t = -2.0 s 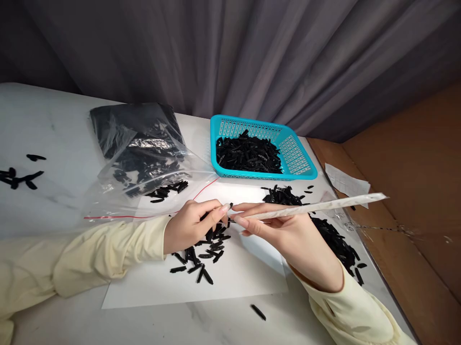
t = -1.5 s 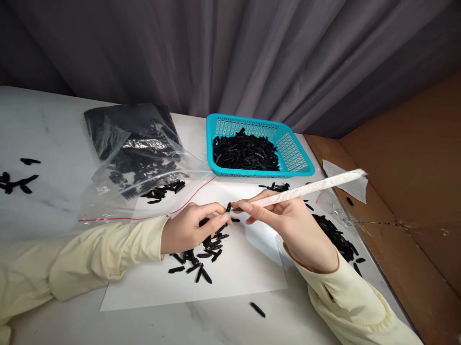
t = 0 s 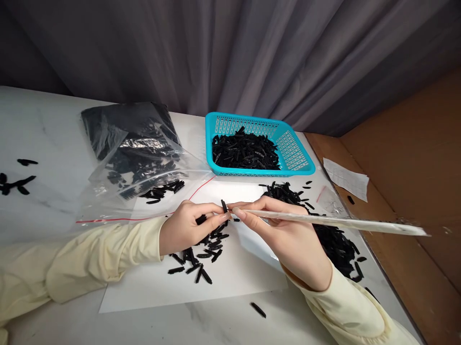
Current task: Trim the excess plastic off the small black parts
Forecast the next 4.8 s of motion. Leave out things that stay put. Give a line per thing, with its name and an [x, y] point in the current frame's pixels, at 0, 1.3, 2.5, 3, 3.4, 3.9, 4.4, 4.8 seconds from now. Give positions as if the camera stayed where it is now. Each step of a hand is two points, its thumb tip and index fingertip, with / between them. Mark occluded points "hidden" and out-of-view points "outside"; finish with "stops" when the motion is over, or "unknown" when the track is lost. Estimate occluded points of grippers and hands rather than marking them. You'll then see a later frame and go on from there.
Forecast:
long white wrapped strip tool: [317, 220] [258, 278] [270, 277] [263, 287] [283, 287] [324, 236] [283, 254] [252, 267]
small black plastic part: [224, 206] [221, 207] [226, 206] [228, 214] [229, 225] [230, 228] [228, 225] [231, 233]
handful of black plastic parts: [201, 219] [203, 218] [203, 215] [205, 222] [209, 236] [208, 238] [206, 233] [204, 235]
left hand: [225, 215]/[224, 225] [218, 214]/[222, 223] [227, 215]/[225, 224] [228, 221]/[212, 236] [224, 233]/[217, 247] [227, 238]/[226, 253] [228, 234]/[233, 247] [229, 240]/[232, 256]
right hand: [237, 211]/[234, 214] [234, 226]/[221, 223] [239, 221]/[230, 222] [239, 228]/[235, 236] [249, 235]/[241, 249] [253, 227]/[248, 237] unknown

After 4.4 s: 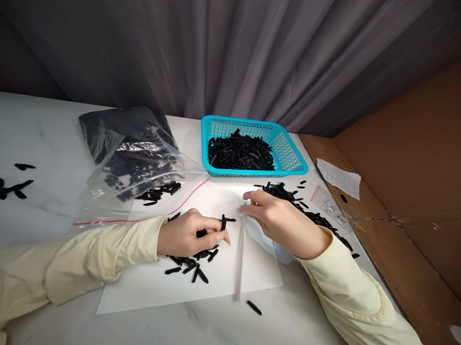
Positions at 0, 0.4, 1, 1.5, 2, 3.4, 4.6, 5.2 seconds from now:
long white wrapped strip tool: [278, 253] [248, 267] stops
small black plastic part: [223, 224] [226, 232] [228, 227] [223, 231] [219, 236] [251, 231] stops
left hand: [223, 233]/[229, 246] [224, 239]/[227, 254] [223, 222]/[225, 250] [222, 202]/[222, 230] [233, 221]/[215, 240] [249, 224]/[229, 244] stops

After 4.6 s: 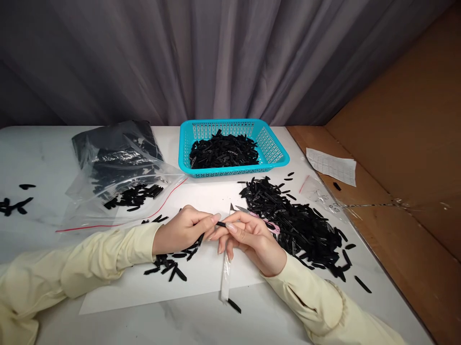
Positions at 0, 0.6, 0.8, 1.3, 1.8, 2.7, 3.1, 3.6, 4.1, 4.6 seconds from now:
small black plastic part: hidden hidden hidden hidden hidden hidden [198, 228] [220, 223] [217, 231] [234, 220]
left hand: [218, 217]/[199, 239] [218, 218]/[199, 241] [218, 220]/[197, 244] [216, 221]/[197, 247] [217, 220]/[199, 247] [217, 204]/[199, 236] [216, 204]/[200, 229] [217, 210]/[198, 237] [216, 222]/[199, 243] [218, 215]/[197, 242]
right hand: [229, 225]/[226, 228] [229, 227]/[228, 228] [229, 229]/[228, 230] [228, 229]/[227, 231] [229, 226]/[228, 230] [230, 153]/[232, 148] [196, 235]/[197, 233] [225, 224]/[223, 222] [219, 235]/[220, 222] [226, 225]/[234, 222]

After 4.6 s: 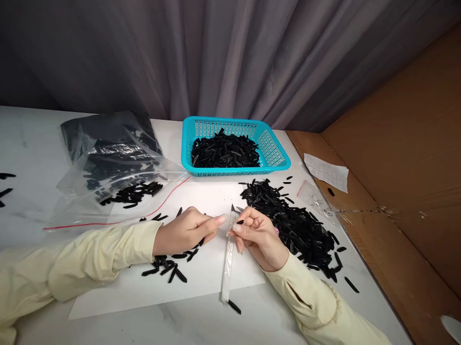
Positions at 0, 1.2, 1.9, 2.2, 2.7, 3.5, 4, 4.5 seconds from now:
small black plastic part: [240, 222] [223, 226] [223, 224] hidden hidden hidden hidden hidden
small black plastic part: hidden hidden hidden hidden [199, 227] [226, 235] [226, 224] [225, 225]
left hand: [223, 217]/[200, 243] [219, 217]/[199, 243] [220, 215]/[200, 240] [219, 201]/[201, 227] [217, 195]/[203, 231] [223, 218]/[202, 237] [220, 222]/[204, 239] [217, 221]/[202, 241]
right hand: [232, 227]/[239, 224] [228, 232]/[229, 223] [226, 230]/[226, 222] [238, 164]/[239, 149] [195, 233]/[197, 230] [227, 228]/[231, 230] [231, 218]/[231, 228] [231, 221]/[230, 228]

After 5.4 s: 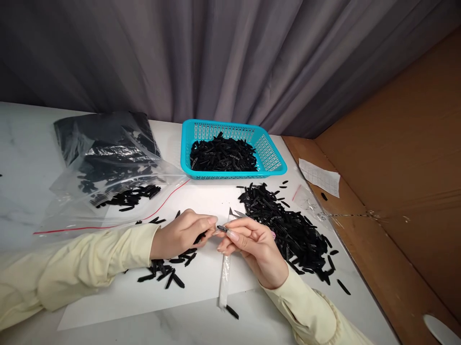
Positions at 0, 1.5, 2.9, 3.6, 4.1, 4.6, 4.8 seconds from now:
small black plastic part: [222, 229] [233, 261] [177, 277] [177, 291] [176, 291] [186, 271] hidden
left hand: [215, 218]/[199, 239] [227, 225]/[209, 245] [173, 286]/[185, 258] [163, 298]/[184, 277] [163, 294]/[186, 271] [160, 264]/[181, 239] [156, 237]/[178, 232]
right hand: [229, 234]/[226, 228] [242, 256]/[245, 256] [177, 300]/[183, 278] [183, 297]/[183, 294] [185, 306]/[185, 296] [194, 274]/[196, 261] [221, 186]/[226, 182]

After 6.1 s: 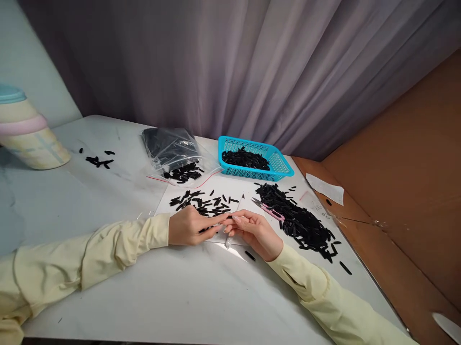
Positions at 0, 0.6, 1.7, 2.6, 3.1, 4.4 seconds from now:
small black plastic part: [230, 218] [227, 221] [230, 221] [221, 225] [223, 225] [224, 229]
right hand: [234, 217]/[230, 218] [232, 215]/[228, 225] [235, 215]/[229, 220] [228, 225]/[221, 224] [230, 232]/[223, 225] [232, 233]/[228, 228]

